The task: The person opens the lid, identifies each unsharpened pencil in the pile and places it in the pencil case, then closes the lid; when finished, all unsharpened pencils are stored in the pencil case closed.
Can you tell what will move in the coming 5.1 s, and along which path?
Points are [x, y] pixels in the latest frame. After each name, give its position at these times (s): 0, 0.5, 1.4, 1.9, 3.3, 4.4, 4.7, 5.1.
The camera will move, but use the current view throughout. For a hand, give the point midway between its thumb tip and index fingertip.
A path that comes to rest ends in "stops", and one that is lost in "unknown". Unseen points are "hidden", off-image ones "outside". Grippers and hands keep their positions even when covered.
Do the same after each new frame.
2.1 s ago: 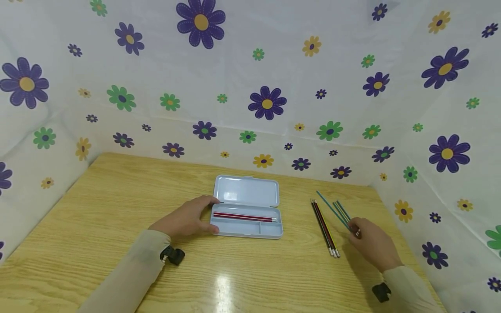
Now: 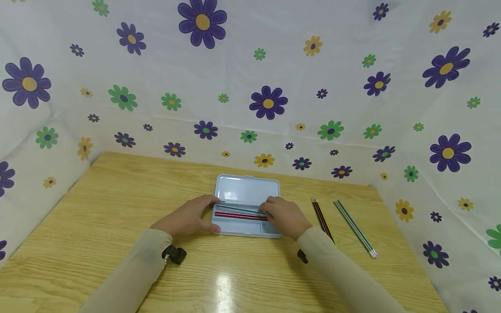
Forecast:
green unsharpened pencil: [353, 229] [353, 229] [353, 229] [353, 229] [343, 228] [339, 214] [316, 204] [268, 205]
right hand: [263, 212] [262, 213] [295, 211] [353, 231] [354, 239] [352, 229] [331, 218] [290, 212]

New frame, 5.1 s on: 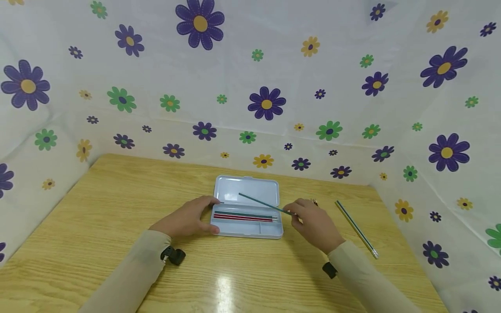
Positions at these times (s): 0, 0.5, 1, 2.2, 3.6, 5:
green unsharpened pencil: [267, 205] [250, 208] [244, 212] stops
yellow unsharpened pencil: [355, 230] [355, 230] [355, 230] [355, 230] [349, 227] [343, 227]
right hand: [289, 212] [271, 211] [264, 211] [281, 212] [357, 242] [354, 239]

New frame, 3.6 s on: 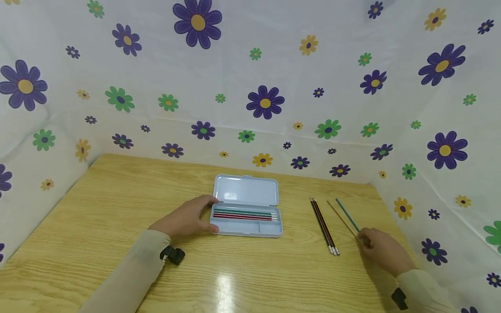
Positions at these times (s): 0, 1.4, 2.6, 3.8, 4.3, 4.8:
yellow unsharpened pencil: [348, 225] [342, 225] [292, 195] [246, 206] stops
right hand: [356, 241] [353, 237] [312, 208] [269, 211] [267, 210] [265, 209]

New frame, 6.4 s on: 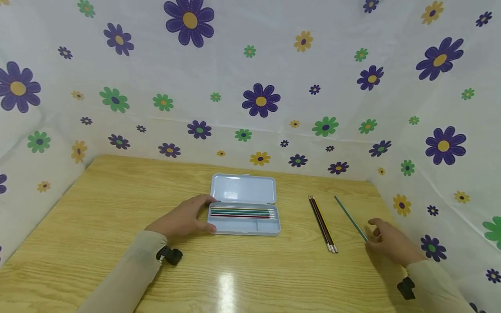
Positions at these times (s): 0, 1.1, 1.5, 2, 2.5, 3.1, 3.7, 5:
green unsharpened pencil: [354, 223] [350, 220] [351, 221] [350, 221] [345, 211] [282, 194] [245, 207] [240, 208]
right hand: [365, 230] [361, 232] [362, 233] [362, 232] [359, 225] [302, 204] [272, 211] [267, 214]

